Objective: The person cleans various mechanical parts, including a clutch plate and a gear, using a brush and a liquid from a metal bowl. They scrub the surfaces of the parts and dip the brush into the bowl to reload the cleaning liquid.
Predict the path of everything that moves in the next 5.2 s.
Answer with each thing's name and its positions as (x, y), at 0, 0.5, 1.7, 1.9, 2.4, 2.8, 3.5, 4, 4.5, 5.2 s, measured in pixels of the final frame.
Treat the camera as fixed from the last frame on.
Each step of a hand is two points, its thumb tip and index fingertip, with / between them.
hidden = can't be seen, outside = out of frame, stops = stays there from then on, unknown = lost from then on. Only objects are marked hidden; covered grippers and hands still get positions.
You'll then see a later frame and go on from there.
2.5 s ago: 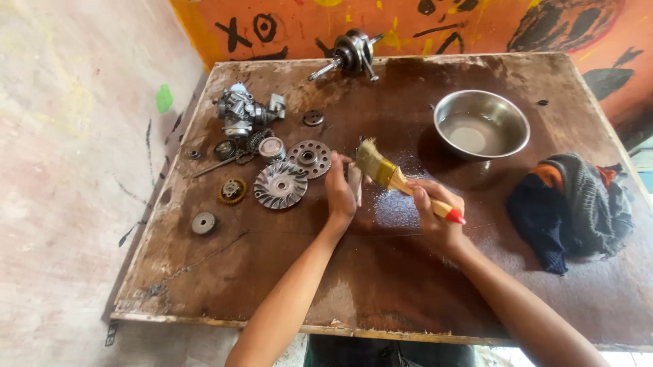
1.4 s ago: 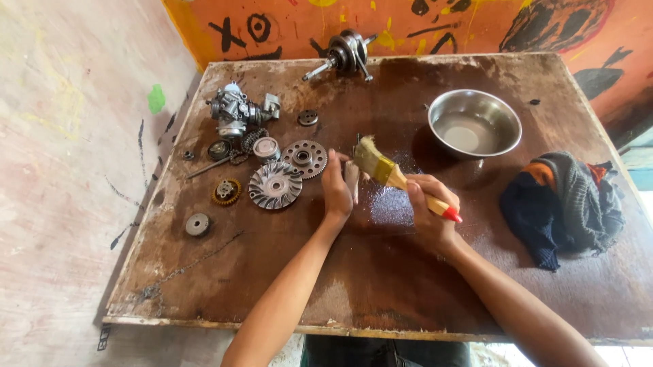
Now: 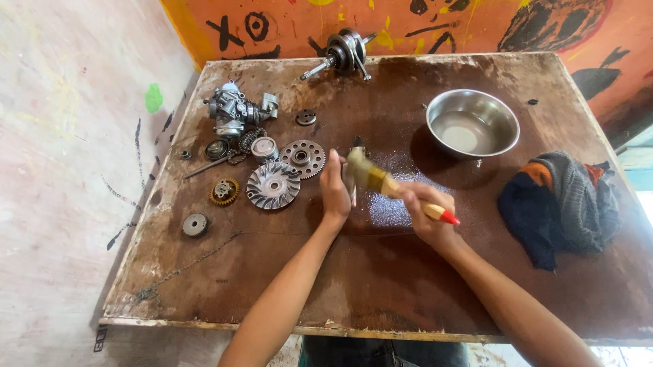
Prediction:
wooden paintbrush with red tip: (394, 188) (396, 178) (404, 181) (404, 189) (405, 179) (407, 182) (414, 182) (434, 168) (430, 173) (419, 180)
silver footpeg with black bracket: (353, 171) (349, 169) (353, 156) (358, 160) (348, 163) (352, 162) (350, 167) stops
left hand: (328, 155)/(349, 169) (327, 154)/(345, 171) (343, 149)/(354, 152) (344, 153)/(360, 161) (339, 152)/(353, 145) (338, 152)/(359, 150) (354, 157)/(356, 154) (352, 155)/(355, 156) (354, 154)/(355, 154) (339, 156)/(347, 157)
right hand: (406, 193)/(400, 188) (406, 187)/(402, 181) (418, 188)/(414, 186) (420, 187)/(416, 187) (418, 189)/(415, 186) (424, 189)/(419, 188) (440, 183)/(433, 178) (439, 162)/(435, 159) (433, 169)/(438, 171) (422, 174)/(429, 181)

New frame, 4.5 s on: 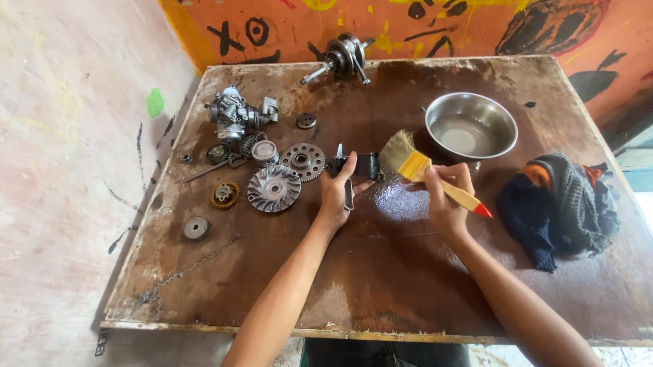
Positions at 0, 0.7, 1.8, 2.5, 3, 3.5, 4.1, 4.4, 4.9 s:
wooden paintbrush with red tip: (428, 174) (418, 181) (403, 194) (407, 194) (409, 190) (416, 194) (426, 173) (418, 178) (419, 175)
silver footpeg with black bracket: (354, 169) (352, 173) (350, 177) (360, 160) (361, 149) (363, 155) (379, 161) stops
left hand: (353, 156)/(354, 156) (338, 157)/(345, 158) (341, 159)/(353, 170) (351, 156)/(357, 157) (369, 174)/(350, 155) (370, 177)/(353, 168) (380, 181)/(374, 172) stops
right hand: (431, 170)/(436, 172) (420, 175)/(428, 182) (405, 193)/(415, 195) (411, 193)/(421, 194) (407, 189)/(417, 188) (417, 190)/(424, 196) (424, 171)/(435, 177) (416, 177)/(427, 181) (418, 172)/(426, 177)

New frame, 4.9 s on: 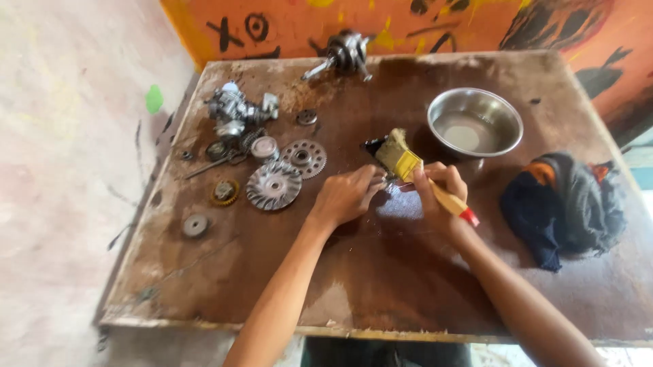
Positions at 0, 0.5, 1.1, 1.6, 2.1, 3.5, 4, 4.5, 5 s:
wooden paintbrush with red tip: (420, 176) (413, 181) (427, 173) (425, 175) (420, 182) (489, 130) (486, 116) (417, 170) (418, 176)
silver footpeg with black bracket: (380, 159) (375, 163) (376, 157) (369, 153) (364, 148) (361, 158) stops
left hand: (383, 185)/(377, 175) (378, 191)/(370, 179) (380, 178)/(372, 168) (380, 175)/(370, 163) (373, 170)/(366, 156) (355, 165)/(357, 156) (355, 161)/(364, 156) (353, 161)/(363, 153) (367, 170)/(373, 160)
right hand: (419, 173)/(427, 178) (409, 181)/(419, 184) (425, 169)/(433, 175) (426, 174)/(435, 179) (422, 180)/(430, 186) (485, 118)/(495, 126) (485, 103)/(496, 111) (415, 166)/(422, 171) (418, 172)/(425, 180)

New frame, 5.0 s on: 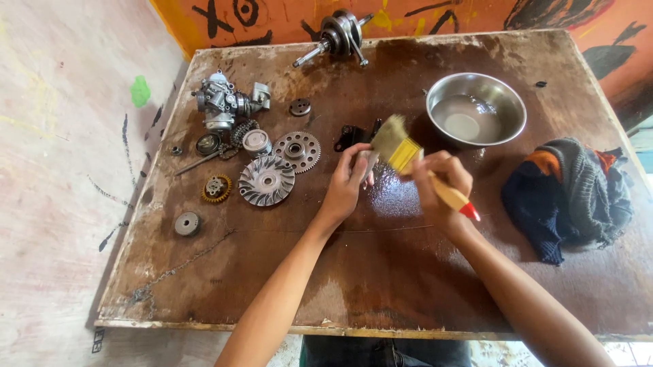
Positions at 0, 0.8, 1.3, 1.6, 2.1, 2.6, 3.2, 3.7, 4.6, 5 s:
wooden paintbrush with red tip: (418, 166) (415, 171) (416, 166) (422, 157) (425, 168) (432, 174) (415, 178) (407, 184) (419, 173) (406, 191)
left hand: (365, 160)/(371, 149) (380, 174)/(367, 146) (375, 170)/(366, 147) (375, 170)/(365, 153) (372, 167)/(363, 153) (366, 161)/(368, 145) (351, 153)/(363, 140) (350, 154)/(361, 140) (356, 157)/(365, 143) (352, 153)/(365, 143)
right hand: (418, 162)/(426, 171) (410, 167)/(419, 175) (414, 164)/(423, 169) (420, 153)/(429, 156) (423, 164)/(432, 173) (434, 169)/(443, 176) (416, 175)/(424, 182) (408, 185)/(415, 192) (418, 169)/(427, 174) (403, 189)/(411, 193)

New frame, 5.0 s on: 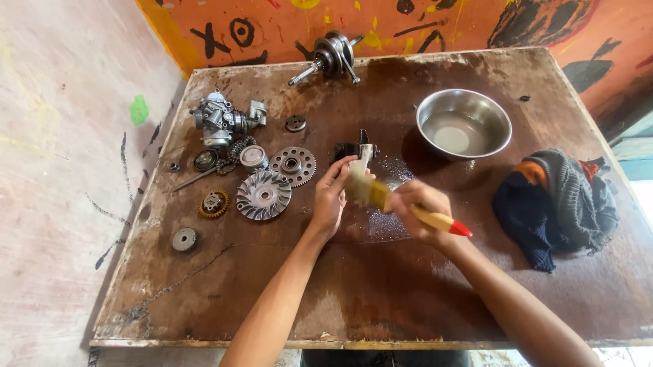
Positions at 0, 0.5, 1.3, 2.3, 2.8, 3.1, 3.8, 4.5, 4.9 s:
wooden paintbrush with red tip: (398, 202) (402, 199) (412, 189) (406, 179) (419, 172) (438, 168) (404, 182) (394, 190) (393, 194)
silver footpeg with black bracket: (360, 159) (361, 157) (343, 157) (370, 171) (390, 168) (362, 173) (366, 180) (350, 169) (350, 169)
left hand: (345, 166)/(358, 157) (348, 170)/(356, 160) (359, 180)/(319, 140) (333, 168)/(355, 159) (362, 170)/(376, 168) (331, 167)/(345, 170) (336, 171)/(352, 178) (329, 171)/(342, 173) (326, 172)/(336, 168)
right hand: (395, 200)/(403, 204) (403, 198)/(410, 203) (413, 186)/(422, 188) (415, 170)/(407, 170) (425, 160)/(416, 166) (442, 166)/(445, 164) (405, 176)/(414, 180) (395, 186)/(403, 188) (393, 190)/(399, 192)

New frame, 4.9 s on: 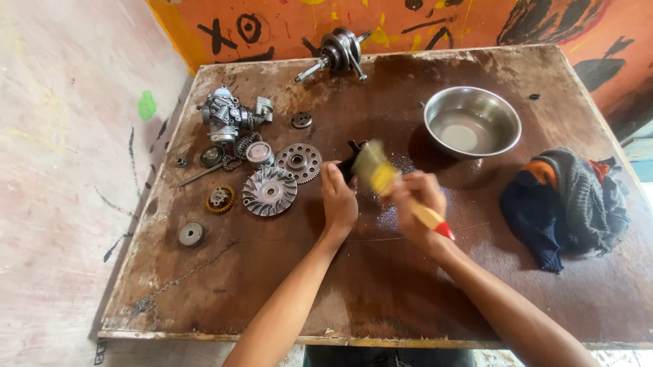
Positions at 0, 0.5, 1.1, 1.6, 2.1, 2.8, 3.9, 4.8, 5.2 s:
wooden paintbrush with red tip: (398, 190) (413, 175) (386, 197) (392, 189) (396, 192) (391, 195) (395, 194) (503, 123) (411, 178)
silver footpeg with black bracket: (354, 164) (365, 168) (367, 168) (355, 169) (367, 168) (365, 169) (360, 173) (381, 180) (357, 171)
left hand: (331, 167)/(340, 163) (336, 165)/(351, 172) (330, 163)/(345, 167) (330, 162)/(345, 166) (334, 161)/(349, 163) (334, 164)/(348, 164) (333, 166)/(351, 170) (349, 165)/(360, 177) (336, 161)/(348, 166)
right hand: (397, 186)/(404, 187) (415, 171)/(421, 175) (383, 194)/(387, 197) (390, 186)/(397, 190) (393, 190)/(401, 187) (391, 192)/(398, 194) (397, 194)/(405, 193) (496, 114)/(506, 116) (408, 168)/(416, 175)

